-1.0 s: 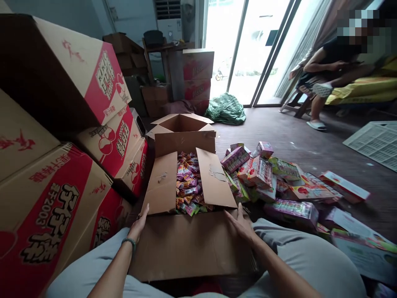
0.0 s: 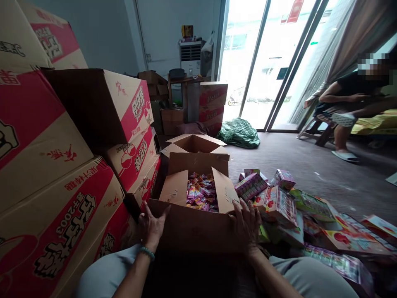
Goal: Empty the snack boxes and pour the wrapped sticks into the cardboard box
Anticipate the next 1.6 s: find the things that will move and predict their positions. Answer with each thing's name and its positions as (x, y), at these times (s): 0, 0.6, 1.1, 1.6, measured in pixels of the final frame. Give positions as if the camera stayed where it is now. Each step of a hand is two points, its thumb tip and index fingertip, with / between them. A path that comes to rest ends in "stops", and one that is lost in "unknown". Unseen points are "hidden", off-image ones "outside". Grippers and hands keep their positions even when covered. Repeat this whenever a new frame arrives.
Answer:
cardboard box of wrapped sticks: (198, 209) (197, 199) stops
right hand: (230, 211)/(232, 199) (213, 179)/(216, 170) (195, 166)/(198, 168) (195, 162)/(197, 162)

